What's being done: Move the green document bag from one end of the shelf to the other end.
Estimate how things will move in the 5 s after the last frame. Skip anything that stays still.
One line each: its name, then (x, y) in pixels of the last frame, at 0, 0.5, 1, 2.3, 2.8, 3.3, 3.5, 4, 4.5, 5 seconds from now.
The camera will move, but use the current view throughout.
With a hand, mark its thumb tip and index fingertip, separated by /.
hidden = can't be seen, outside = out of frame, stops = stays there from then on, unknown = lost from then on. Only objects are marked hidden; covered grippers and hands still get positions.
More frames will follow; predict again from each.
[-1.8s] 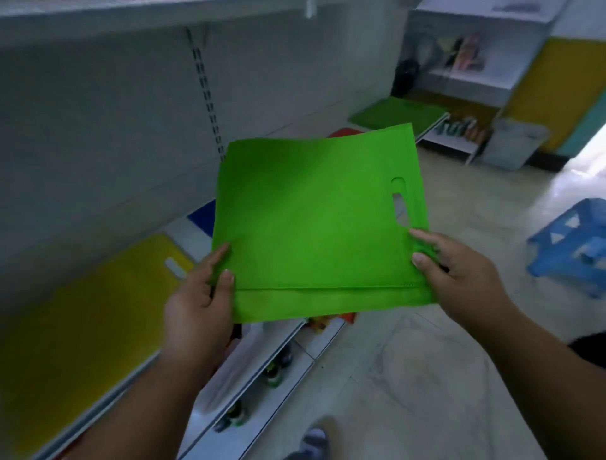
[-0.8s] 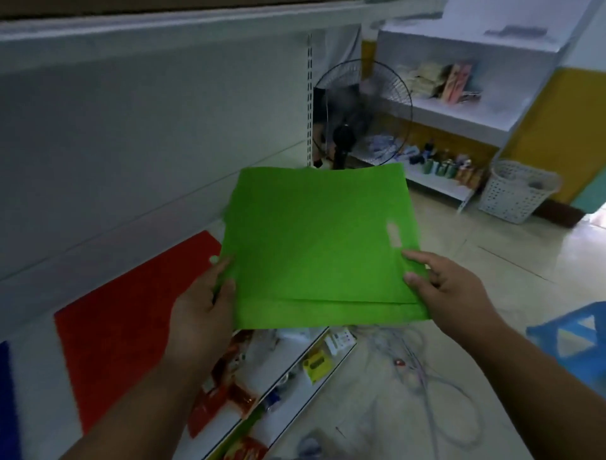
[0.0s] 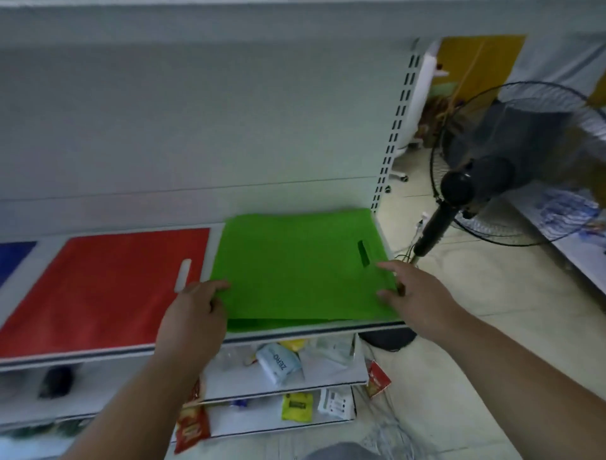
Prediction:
green document bag: (301, 267) (308, 268) (311, 254) stops
left hand: (213, 299)/(228, 280) (235, 311)/(245, 289) (133, 366)/(133, 343) unknown
right hand: (376, 289)/(374, 261) (380, 281)/(384, 274) (232, 305)/(248, 280) outside outside outside outside outside outside outside

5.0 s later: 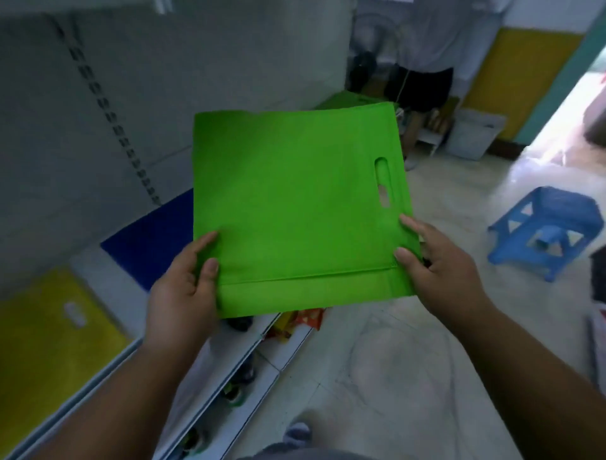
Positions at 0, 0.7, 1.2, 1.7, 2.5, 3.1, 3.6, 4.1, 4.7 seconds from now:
green document bag: (303, 211) (407, 122) (373, 106) (353, 114) (349, 110) stops
left hand: (215, 262)/(219, 234) (377, 129)/(379, 115) (354, 109)/(362, 100) (357, 117)/(349, 115) (362, 139)/(350, 135) (316, 337)/(295, 341) outside unknown
right hand: (396, 254)/(399, 218) (469, 134)/(468, 116) (417, 95)/(410, 84) (389, 97)/(380, 93) (370, 106)/(360, 99) (280, 224)/(248, 215) outside unknown

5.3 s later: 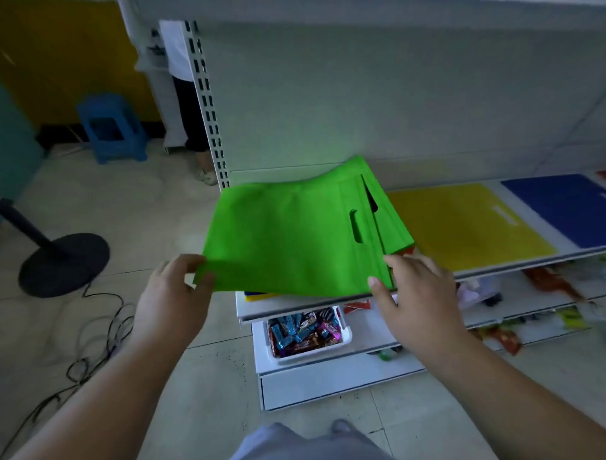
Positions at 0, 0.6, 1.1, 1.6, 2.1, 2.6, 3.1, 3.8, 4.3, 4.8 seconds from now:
green document bag: (298, 237) (296, 258) outside outside outside outside outside outside outside outside
left hand: (206, 271)/(205, 261) (201, 293)/(217, 277) (540, 282)/(585, 267) outside outside outside outside outside outside outside
right hand: (371, 276)/(385, 263) (377, 270)/(369, 239) outside outside outside outside outside outside outside outside

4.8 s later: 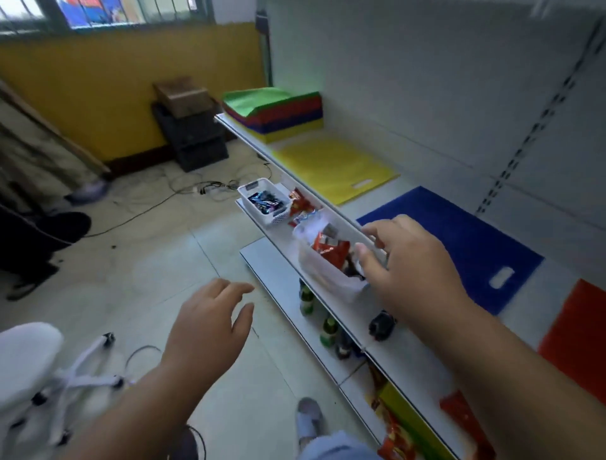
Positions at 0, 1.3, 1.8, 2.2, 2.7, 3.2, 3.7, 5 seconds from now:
green document bag: (265, 99) (265, 99) (259, 98) (250, 93) (234, 97) (236, 94) (305, 168) hidden
left hand: (247, 304)/(251, 291) (200, 100)/(204, 97) (222, 96)/(232, 92) (220, 90)/(220, 92) (213, 96)/(215, 91) (215, 97)/(218, 90) (284, 156)/(288, 144) outside
right hand: (360, 243)/(361, 234) (245, 79)/(255, 78) (249, 103)/(271, 101) (237, 101)/(265, 116) (232, 110)/(249, 99) (232, 118)/(247, 105) (278, 249)/(309, 237) unknown

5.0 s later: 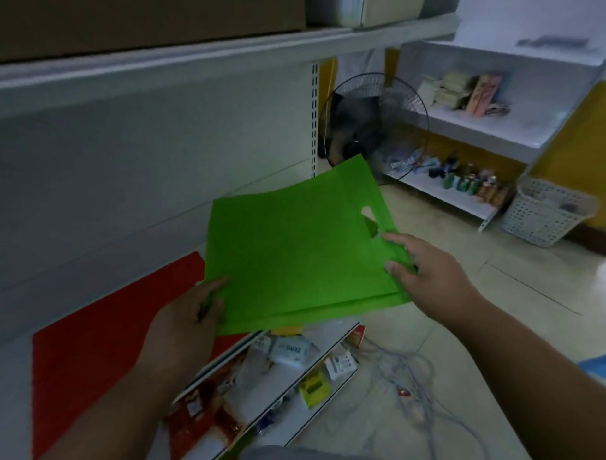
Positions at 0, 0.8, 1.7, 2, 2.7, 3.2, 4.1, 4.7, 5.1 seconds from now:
green document bag: (303, 251) (304, 232) (215, 278) stops
left hand: (219, 296)/(232, 275) (277, 271)/(269, 266) outside unknown
right hand: (387, 265)/(380, 236) (360, 215)/(355, 210) outside unknown

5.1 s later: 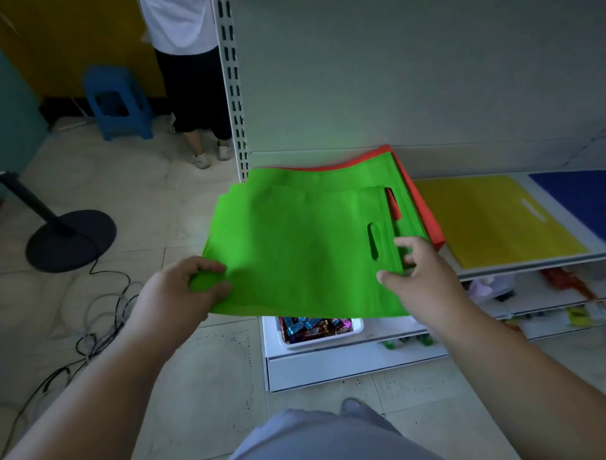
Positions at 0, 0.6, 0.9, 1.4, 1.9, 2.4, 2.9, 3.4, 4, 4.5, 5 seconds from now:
green document bag: (303, 251) (404, 234) outside outside outside outside outside outside outside hidden hidden
left hand: (229, 283)/(226, 268) (301, 292)/(317, 269) (531, 288)/(548, 257) outside outside outside outside outside outside outside outside
right hand: (378, 270)/(393, 235) (488, 271)/(492, 234) outside outside outside outside outside outside outside outside outside

